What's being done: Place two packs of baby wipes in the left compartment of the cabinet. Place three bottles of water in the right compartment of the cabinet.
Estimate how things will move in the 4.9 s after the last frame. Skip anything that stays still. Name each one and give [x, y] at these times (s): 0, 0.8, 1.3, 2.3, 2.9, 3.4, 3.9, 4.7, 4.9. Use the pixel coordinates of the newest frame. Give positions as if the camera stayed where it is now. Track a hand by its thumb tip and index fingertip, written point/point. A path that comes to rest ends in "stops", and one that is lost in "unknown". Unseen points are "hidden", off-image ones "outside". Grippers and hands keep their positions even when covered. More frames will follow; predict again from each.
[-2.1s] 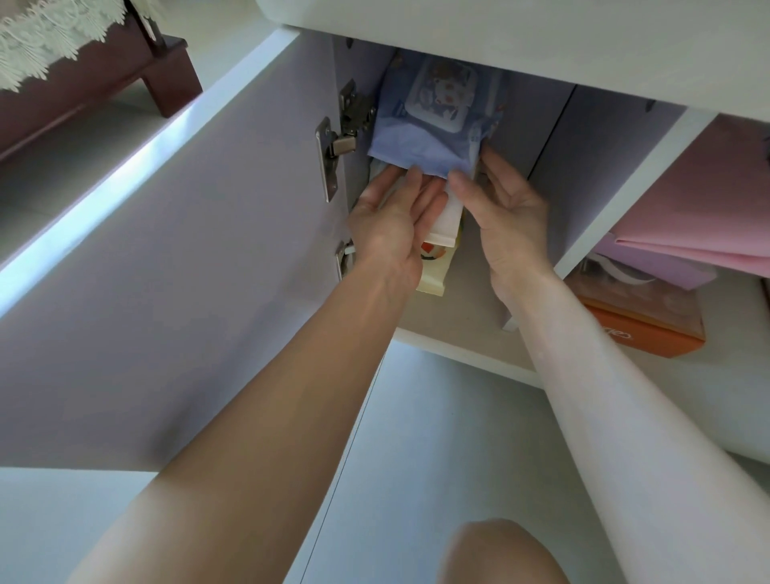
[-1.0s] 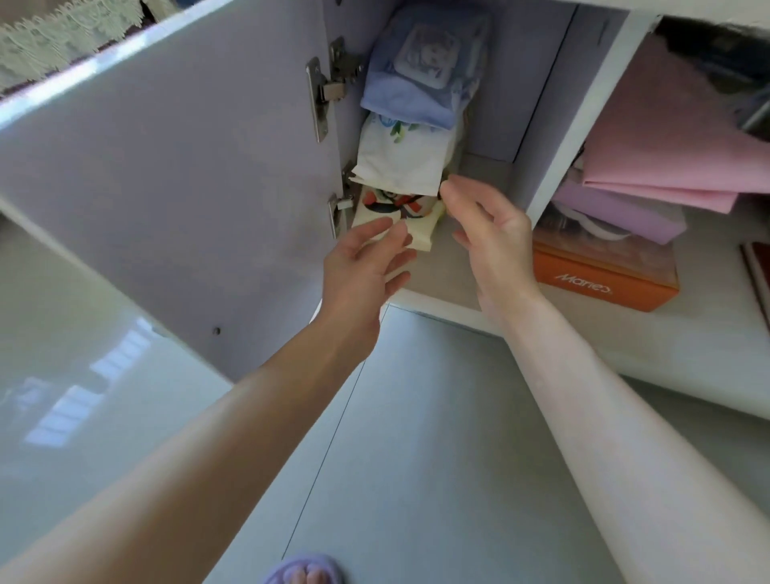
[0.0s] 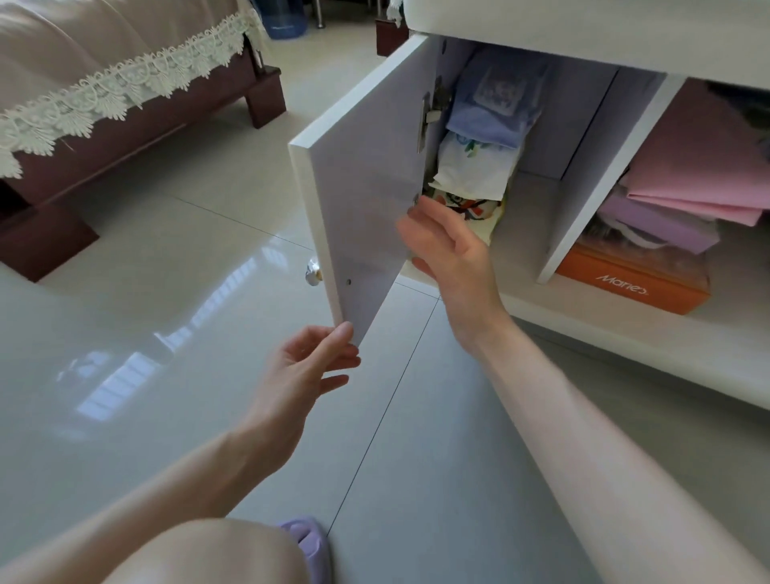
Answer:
white cabinet door with silver knob: [367, 187] [442, 212] [507, 188] [508, 166] [508, 165] [509, 157] [509, 157] hidden hidden
left hand: [349, 328]/[351, 340] [438, 317]/[425, 295] [540, 279]/[535, 277] [590, 217]/[575, 225] [591, 217]/[575, 224] [577, 243]/[559, 242] outside unknown
right hand: [396, 223]/[409, 196] [446, 260]/[449, 223] [581, 231]/[577, 218] [620, 168]/[630, 176] [622, 169]/[628, 177] [634, 224]/[630, 230] outside unknown

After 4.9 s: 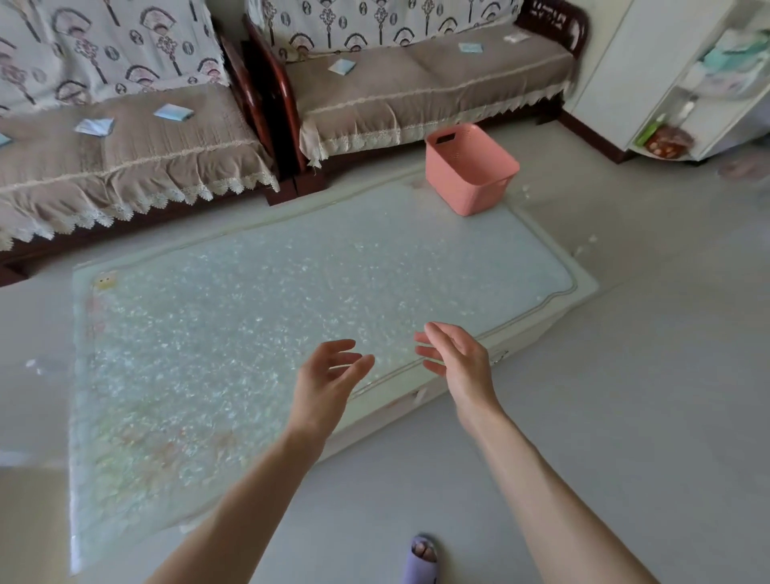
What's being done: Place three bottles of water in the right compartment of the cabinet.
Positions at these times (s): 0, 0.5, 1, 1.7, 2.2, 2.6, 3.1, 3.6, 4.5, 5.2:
clear water bottle with white cap: [584, 248] [584, 248] [584, 248] [584, 248] [584, 248] [584, 248] [584, 248] [588, 240] outside outside
left hand: [370, 356]/[359, 341] [568, 233]/[554, 223] [671, 162]/[663, 154] [726, 134]/[714, 133] [678, 144]/[668, 145] [633, 187]/[626, 184] [593, 244]/[578, 237] [592, 245]/[583, 237] outside outside
right hand: [425, 327]/[421, 329] [613, 222]/[606, 225] [718, 155]/[717, 156] [761, 122]/[758, 125] [700, 133]/[699, 136] [650, 175]/[649, 178] [598, 233]/[592, 231] [593, 233]/[587, 230] outside outside

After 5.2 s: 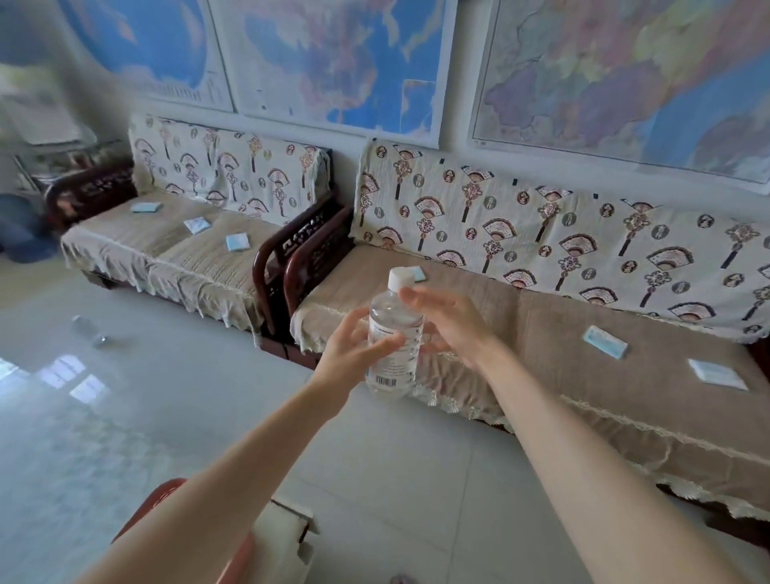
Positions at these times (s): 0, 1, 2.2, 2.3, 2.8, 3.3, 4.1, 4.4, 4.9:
white cabinet door with silver knob: hidden hidden hidden hidden [3, 372] [3, 372] [1, 380] [8, 375] [21, 354]
clear water bottle with white cap: [395, 335] [191, 193] outside outside [39, 328] [56, 378] [57, 395] [60, 389] [61, 373]
left hand: [402, 335]/[388, 308] [195, 187]/[178, 189] [3, 245]/outside outside [45, 320]/[22, 327] [59, 365]/[39, 378] [62, 380]/[42, 396] [65, 374]/[46, 390] [69, 364]/[51, 373]
right hand: [398, 289]/[389, 290] [177, 153]/[175, 171] outside outside [13, 315]/[9, 329] [33, 369]/[31, 379] [33, 387]/[37, 388] [47, 374]/[50, 376] [63, 339]/[63, 346]

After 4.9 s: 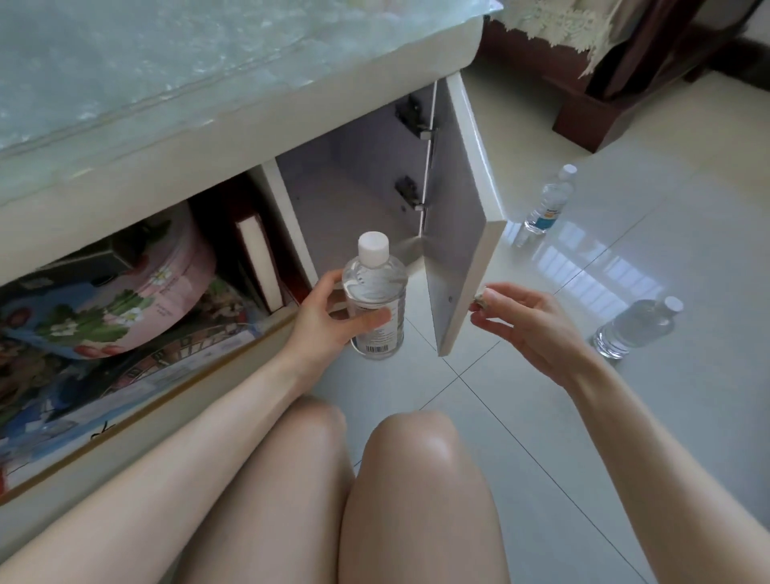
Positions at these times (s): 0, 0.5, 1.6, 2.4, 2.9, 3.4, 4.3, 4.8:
white cabinet door with silver knob: [460, 211] [478, 208] stops
clear water bottle with white cap: [375, 300] [449, 274] [382, 275] [369, 212] [353, 189] [338, 164] [331, 146] [331, 143]
left hand: [383, 317]/[364, 280] [457, 291]/[438, 249] [393, 288]/[381, 248] [383, 222]/[360, 195] [361, 199]/[339, 192] [341, 170]/[333, 168] [332, 163]/[328, 165] [320, 168]/[327, 166]
right hand: [485, 294]/[467, 296] [530, 278]/[514, 273] [404, 303]/[417, 278] [381, 238]/[387, 224] [361, 214]/[372, 203] [349, 193]/[360, 189] [340, 175]/[351, 174] [347, 175]/[351, 171]

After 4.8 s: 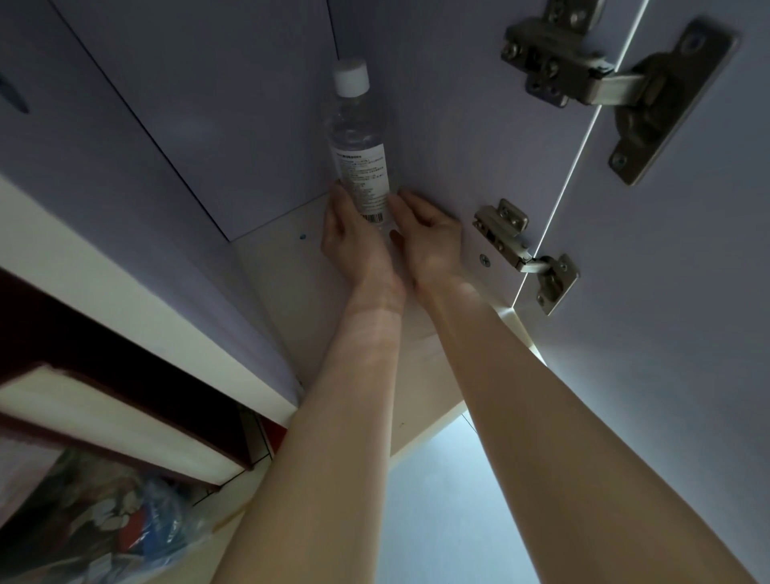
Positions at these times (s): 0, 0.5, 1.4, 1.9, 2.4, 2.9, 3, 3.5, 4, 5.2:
clear water bottle with white cap: [360, 147] [364, 163] stops
left hand: [340, 190]/[353, 187] [362, 227]/[368, 215] outside outside outside outside outside outside outside outside/[451, 483]
right hand: [387, 201]/[394, 193] [409, 232]/[404, 231] outside outside outside outside outside outside outside outside/[501, 501]

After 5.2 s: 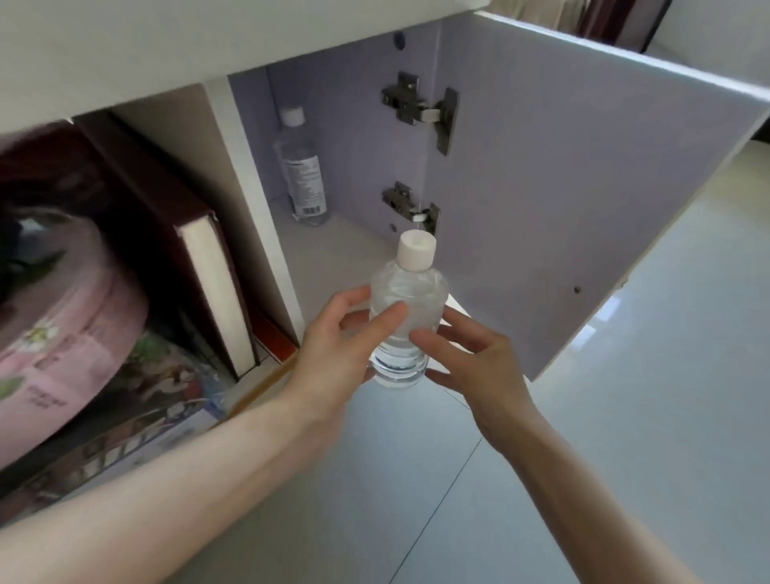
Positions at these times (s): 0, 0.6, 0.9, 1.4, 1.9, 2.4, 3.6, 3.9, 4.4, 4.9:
clear water bottle with white cap: [407, 311] [375, 235] [361, 211] [349, 199] [332, 179] [318, 169] [315, 182] stops
left hand: [407, 308]/[391, 289] [368, 226]/[361, 214] [355, 206]/[347, 201] [338, 192]/[339, 204] [324, 179]/[322, 190] [315, 173]/[311, 184] [380, 254]/[369, 251] [461, 315]/[444, 296] [626, 416]/[601, 387] [719, 360]/[667, 336]
right hand: [410, 332]/[416, 297] [375, 249]/[382, 228] [361, 226]/[370, 205] [355, 219]/[364, 214] [337, 199]/[346, 197] [325, 189]/[330, 189] [410, 273]/[412, 259] [493, 347]/[504, 325] [675, 419]/[658, 385] [730, 377]/[716, 357]

